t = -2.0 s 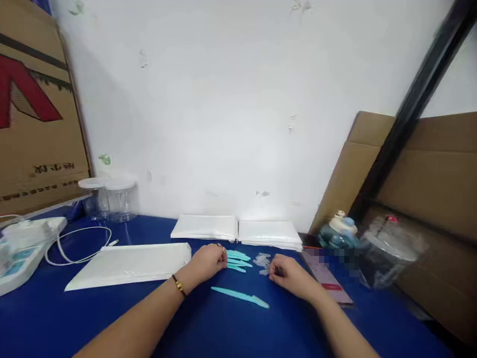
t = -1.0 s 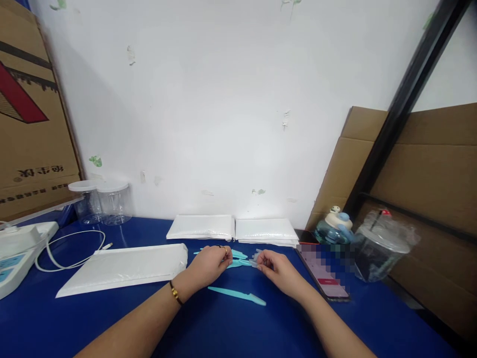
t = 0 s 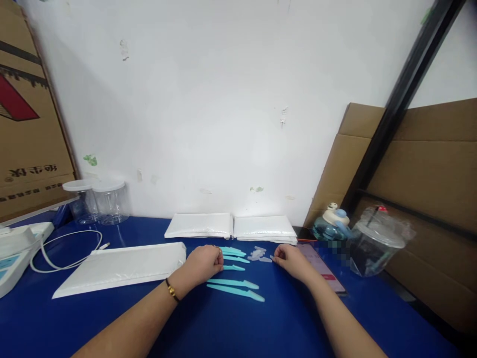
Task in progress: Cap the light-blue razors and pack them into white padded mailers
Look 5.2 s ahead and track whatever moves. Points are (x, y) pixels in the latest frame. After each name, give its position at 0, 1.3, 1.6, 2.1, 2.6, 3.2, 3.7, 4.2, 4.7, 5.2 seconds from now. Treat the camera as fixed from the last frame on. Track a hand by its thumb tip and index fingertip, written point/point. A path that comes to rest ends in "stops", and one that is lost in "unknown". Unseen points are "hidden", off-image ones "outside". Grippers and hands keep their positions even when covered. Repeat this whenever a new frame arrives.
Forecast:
light-blue razor: (226, 266) (229, 258) (232, 259) (234, 279) stops
light-blue razor: hidden hidden hidden hidden (227, 257) (229, 260) (233, 267) stops
left hand: (219, 267)/(219, 270) (227, 265)/(225, 267) (231, 266)/(228, 267) (232, 272)/(231, 269) (222, 259)/(224, 255) (222, 259)/(223, 261) (227, 266)/(226, 268) (217, 251)/(219, 247) (217, 251)/(217, 251) (223, 255)/(222, 254)
right hand: (275, 259)/(276, 261) (257, 266)/(257, 262) (253, 268)/(253, 264) (272, 255)/(270, 255) (267, 262)/(267, 266) (261, 264)/(260, 266) (255, 270)/(252, 272) (263, 257)/(256, 253) (262, 252)/(259, 255) (256, 255)/(255, 259)

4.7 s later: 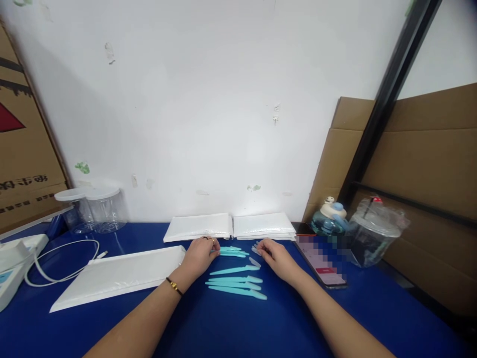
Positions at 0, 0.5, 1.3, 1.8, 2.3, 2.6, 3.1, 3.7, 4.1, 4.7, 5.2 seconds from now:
light-blue razor: (226, 253) (231, 254) (235, 272) (235, 272) (235, 272) (235, 272) (235, 272) (235, 272) hidden hidden hidden
light-blue razor: hidden hidden (226, 258) (228, 258) (234, 266) (236, 265) (236, 265) (236, 265) hidden hidden hidden
light-blue razor: hidden hidden hidden hidden hidden (224, 252) (226, 256) (229, 256) (234, 264) (235, 258) (235, 258)
left hand: (217, 252)/(217, 252) (223, 255)/(222, 255) (217, 256)/(218, 259) (221, 258)/(218, 260) (228, 263)/(225, 265) (219, 254)/(220, 252) (219, 256)/(218, 256) (222, 256)/(221, 258) (227, 264)/(226, 266) (215, 253)/(215, 254) (221, 252)/(220, 253)
right hand: (261, 250)/(259, 254) (256, 253)/(255, 258) (257, 261)/(257, 262) (258, 258)/(259, 262) (257, 261)/(257, 265) (264, 250)/(264, 253) (258, 255)/(257, 257) (258, 256)/(258, 258) (254, 265)/(254, 267) (263, 250)/(262, 255) (260, 255)/(257, 258)

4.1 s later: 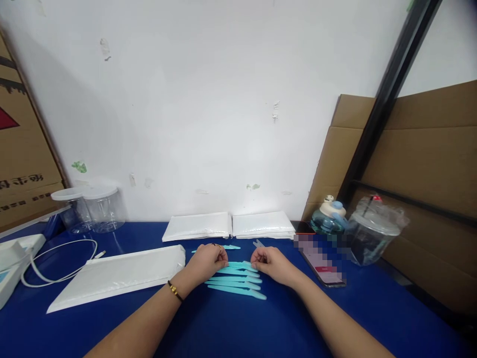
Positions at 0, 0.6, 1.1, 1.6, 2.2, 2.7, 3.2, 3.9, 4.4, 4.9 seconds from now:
light-blue razor: hidden (220, 252) (226, 250) (227, 251) (227, 251) (234, 257) (235, 253) hidden hidden hidden
left hand: (227, 263)/(225, 265) (215, 252)/(214, 253) (221, 251)/(220, 252) (222, 251)/(221, 252) (222, 250)/(221, 251) (227, 254)/(226, 253) (215, 252)/(217, 253) (221, 251)/(221, 252) (224, 252)/(225, 254) (236, 273)/(234, 248)
right hand: (254, 264)/(254, 266) (262, 249)/(261, 254) (259, 255)/(257, 258) (262, 256)/(258, 259) (263, 256)/(258, 259) (263, 249)/(260, 254) (267, 248)/(267, 250) (256, 250)/(255, 251) (254, 254)/(251, 255) (249, 269)/(246, 249)

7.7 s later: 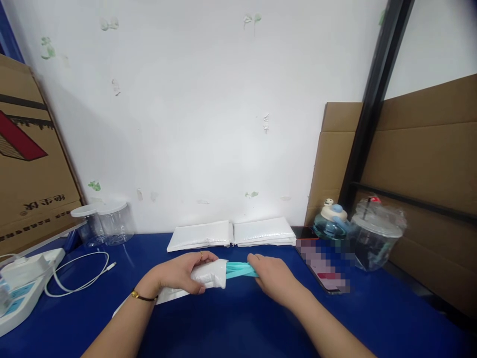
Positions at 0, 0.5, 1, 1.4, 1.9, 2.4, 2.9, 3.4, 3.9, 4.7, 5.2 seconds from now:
white padded mailer: (183, 281) (199, 278) (188, 268) (181, 273) (192, 263) (242, 252) (257, 211) (264, 226) stops
white padded mailer: (200, 234) (200, 234) (200, 234) (200, 234) (200, 234) (200, 234) (200, 234) (200, 234) (194, 232) (222, 261) (214, 258)
bunch of light-blue razors: (238, 270) (230, 251) (194, 219) hidden hidden hidden hidden hidden hidden hidden hidden
left hand: (200, 294)/(221, 266) (220, 274)/(227, 249) (192, 244)/(210, 223) (165, 254)/(208, 229) (199, 244)/(208, 239) (222, 274)/(225, 233) (207, 237)/(218, 241) (189, 246)/(196, 233) (181, 238)/(178, 230) (205, 286)/(218, 244) (189, 267)/(213, 244)
right hand: (261, 273)/(252, 268) (242, 250)/(228, 243) (198, 231)/(187, 216) (188, 252)/(172, 211) (203, 225)/(203, 220) (254, 212)/(245, 222) (270, 190)/(268, 191) (279, 218)/(278, 216) (216, 226)/(219, 227) (243, 254)/(250, 250) (262, 245)/(263, 254)

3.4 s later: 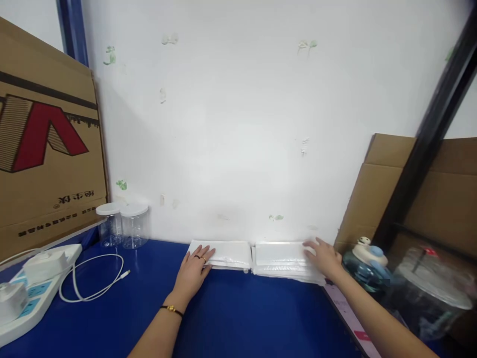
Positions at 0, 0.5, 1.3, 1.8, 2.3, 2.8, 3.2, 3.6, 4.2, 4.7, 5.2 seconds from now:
white padded mailer: (222, 253) (218, 251) (252, 296) (244, 294) (222, 291) (168, 283) (157, 299) (157, 295) stops
bunch of light-blue razors: hidden hidden hidden hidden (298, 334) (279, 335) (278, 352) (279, 346) outside outside outside
light-blue razor: hidden hidden hidden hidden hidden hidden hidden hidden (250, 278) (255, 292) (238, 286)
left hand: (207, 265)/(215, 251) (199, 254)/(196, 244) (225, 320)/(241, 270) (216, 298)/(239, 272) (188, 296)/(218, 264) (126, 302)/(167, 262) (197, 297)/(201, 277) (224, 305)/(224, 304) (245, 284)/(241, 284) (248, 290)/(245, 294) (230, 283)/(231, 284)
right hand: (307, 250)/(305, 247) (240, 248)/(241, 249) (273, 291)/(279, 287) (291, 282)/(290, 292) (271, 327)/(269, 286) (268, 330)/(266, 288) (272, 351)/(265, 301) (305, 318)/(289, 303) outside/(262, 296) (277, 293)/(274, 293) (287, 288)/(287, 293)

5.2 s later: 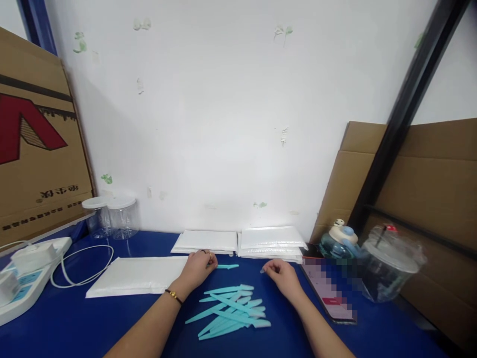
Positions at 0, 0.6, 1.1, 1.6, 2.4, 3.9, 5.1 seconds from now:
light-blue razor: hidden (232, 284) (225, 271) (228, 272) hidden hidden hidden
light-blue razor: hidden hidden hidden (230, 287) (223, 265) hidden hidden
left hand: (214, 264)/(215, 266) (227, 284)/(226, 285) (224, 284)/(222, 278) (223, 289)/(222, 289) (227, 302)/(224, 298) (228, 285)/(229, 292) (216, 276)/(213, 275)
right hand: (266, 267)/(266, 271) (249, 287)/(251, 288) (252, 287)/(252, 287) (250, 290)/(252, 291) (242, 297)/(244, 296) (252, 287)/(253, 287) (261, 273)/(266, 280)

